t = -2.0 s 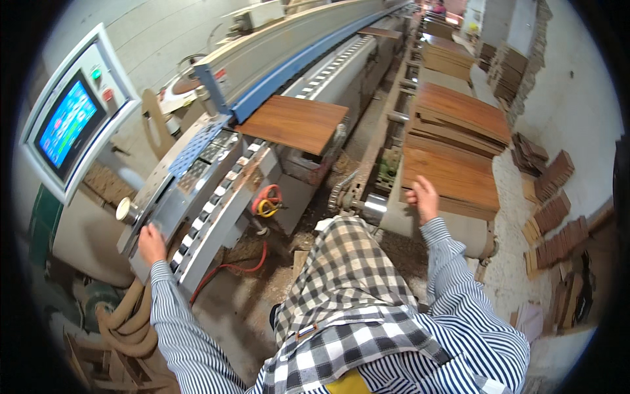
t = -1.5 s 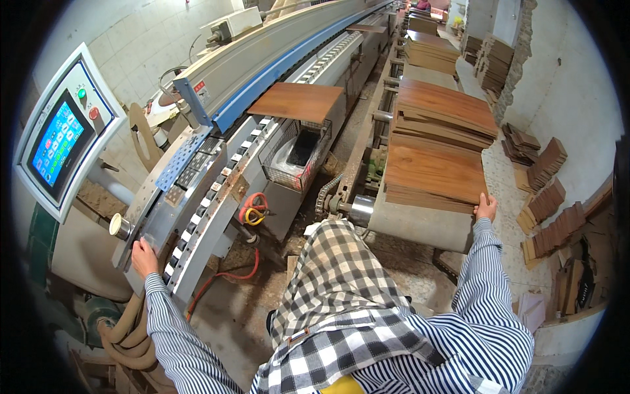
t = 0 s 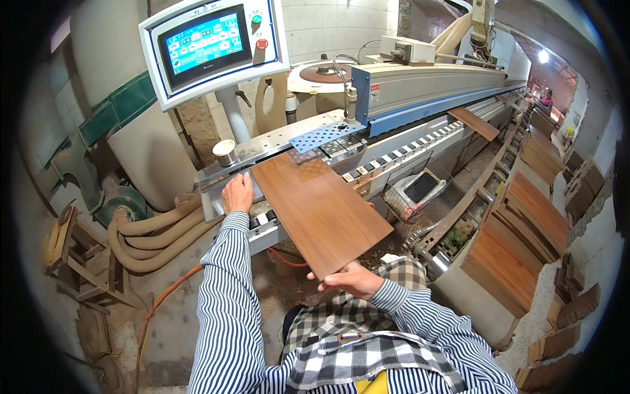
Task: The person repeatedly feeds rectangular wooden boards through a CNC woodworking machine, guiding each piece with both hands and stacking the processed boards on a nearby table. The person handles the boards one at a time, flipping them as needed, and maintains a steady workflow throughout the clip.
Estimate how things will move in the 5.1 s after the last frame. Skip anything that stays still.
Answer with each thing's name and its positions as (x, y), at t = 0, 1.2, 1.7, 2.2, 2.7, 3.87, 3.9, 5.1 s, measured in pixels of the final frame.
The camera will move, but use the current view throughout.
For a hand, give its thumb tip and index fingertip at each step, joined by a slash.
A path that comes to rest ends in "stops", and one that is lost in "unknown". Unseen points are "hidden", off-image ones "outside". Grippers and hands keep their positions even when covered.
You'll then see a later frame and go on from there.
brown wooden board: (320, 209) (382, 182) (507, 114) stops
brown wooden board: (500, 269) (500, 269) (500, 269) (506, 262) (495, 271) (325, 208) (325, 207) (401, 173)
right hand: (329, 277)/(316, 266) (378, 232)/(369, 240) (438, 219)/(427, 223) (525, 300)/(530, 306) (504, 320)/(503, 318) (333, 272)/(324, 268) (330, 271)/(321, 267) (404, 217)/(395, 231)

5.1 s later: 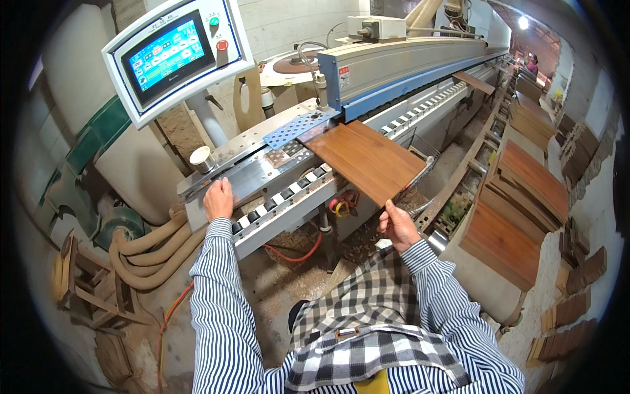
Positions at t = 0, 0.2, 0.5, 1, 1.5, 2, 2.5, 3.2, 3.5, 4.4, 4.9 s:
brown wooden board: (367, 161) (486, 76) stops
brown wooden board: (502, 242) (502, 242) (502, 242) (502, 241) (489, 252) (417, 200) (279, 211) (281, 203) (306, 188) (432, 116) (432, 116)
right hand: (391, 201)/(383, 217) (415, 194)/(403, 202) (497, 246)/(500, 243) (529, 273)/(535, 276) (498, 295)/(496, 293) (460, 259)/(455, 247) (328, 262)/(318, 253) (322, 256)/(316, 252) (346, 236)/(339, 238) (494, 242)/(495, 239) (527, 272)/(534, 276)

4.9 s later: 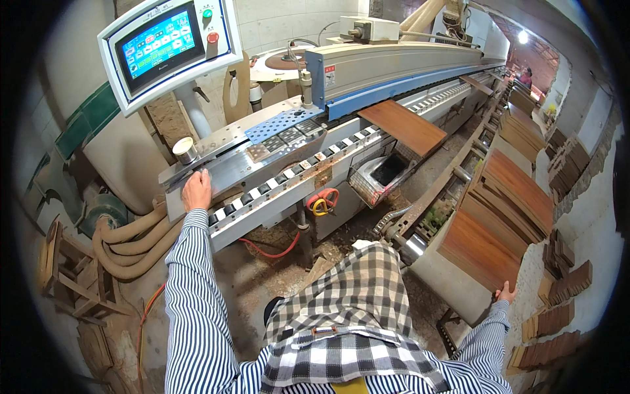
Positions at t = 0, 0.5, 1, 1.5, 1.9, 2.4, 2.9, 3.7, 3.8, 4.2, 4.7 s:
brown wooden board: (480, 251) (472, 262) (424, 215) (276, 200) (252, 199) (272, 190) (330, 162) (432, 110) stops
brown wooden board: hidden (475, 256) (475, 256) (475, 256) (475, 256) (475, 256) (475, 256) (481, 253) (482, 253) (474, 261) (443, 237)
right hand: (508, 281)/(515, 285) (483, 306)/(480, 307) (456, 278)/(454, 266) (329, 243)/(324, 232) (285, 263)/(278, 251) (306, 246)/(301, 245) (360, 209)/(356, 226) (506, 287)/(511, 292) (506, 288)/(510, 292) (489, 312)/(486, 311) (461, 294)/(460, 285)

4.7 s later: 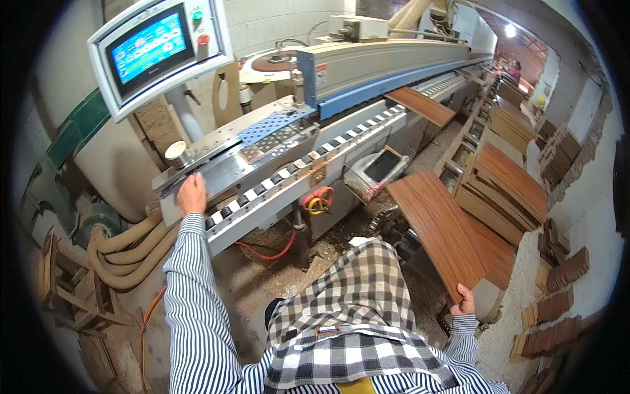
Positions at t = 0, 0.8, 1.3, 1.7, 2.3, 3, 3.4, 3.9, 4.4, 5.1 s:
brown wooden board: (439, 230) (250, 207) (264, 198) (300, 179) (475, 86) stops
brown wooden board: (495, 254) (495, 254) (495, 254) (495, 254) (495, 254) (472, 244) (458, 241) (456, 247) (383, 198) (251, 203)
right hand: (459, 285)/(458, 276) (281, 272)/(268, 261) (280, 265)/(276, 258) (318, 233)/(311, 232) (399, 200)/(392, 201) (498, 281)/(502, 283) (484, 292)/(482, 293) (464, 290)/(461, 288) (424, 259)/(420, 242) (277, 270)/(269, 258)

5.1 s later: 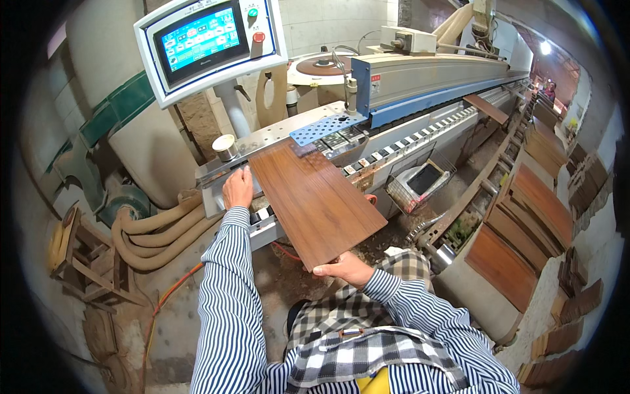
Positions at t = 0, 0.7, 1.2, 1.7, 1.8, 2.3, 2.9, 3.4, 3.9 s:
brown wooden board: (316, 202) (364, 181) (477, 142) stops
brown wooden board: (502, 266) (502, 266) (502, 266) (502, 268) (500, 266) (482, 263) (475, 248) (362, 202) (311, 202)
right hand: (317, 270)/(310, 258) (368, 233)/(362, 234) (436, 217)/(428, 220) (518, 302)/(526, 305) (514, 302)/(522, 305) (494, 309)/(501, 314) (479, 299)/(479, 289) (393, 253)/(388, 238) (317, 269)/(311, 263)

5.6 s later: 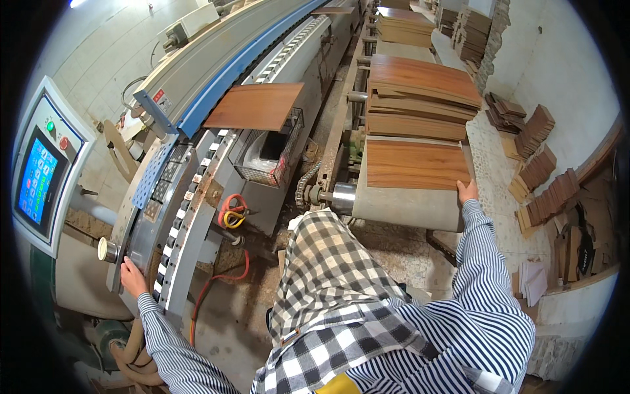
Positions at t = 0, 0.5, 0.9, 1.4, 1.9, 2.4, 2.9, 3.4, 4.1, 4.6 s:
brown wooden board: (417, 164) (398, 176) (388, 177) (361, 176) (286, 182) (183, 245) (186, 232) (214, 176) (253, 113) (253, 113)
left hand: (125, 257)/(131, 266) (126, 255)/(132, 265) (129, 255)/(136, 264) (130, 255)/(136, 265) (130, 254)/(136, 265) (130, 256)/(137, 266) (130, 255)/(137, 267) (131, 255)/(137, 267) (307, 205)/(302, 216) (367, 160)/(352, 144)
right hand: (460, 182)/(473, 177) (444, 210)/(446, 212) (425, 211)/(423, 209) (409, 217)/(403, 207) (371, 234)/(358, 205) (231, 287)/(228, 282) (230, 278)/(227, 273) (252, 209)/(259, 220) (418, 163)/(413, 166) (471, 132)/(464, 132)

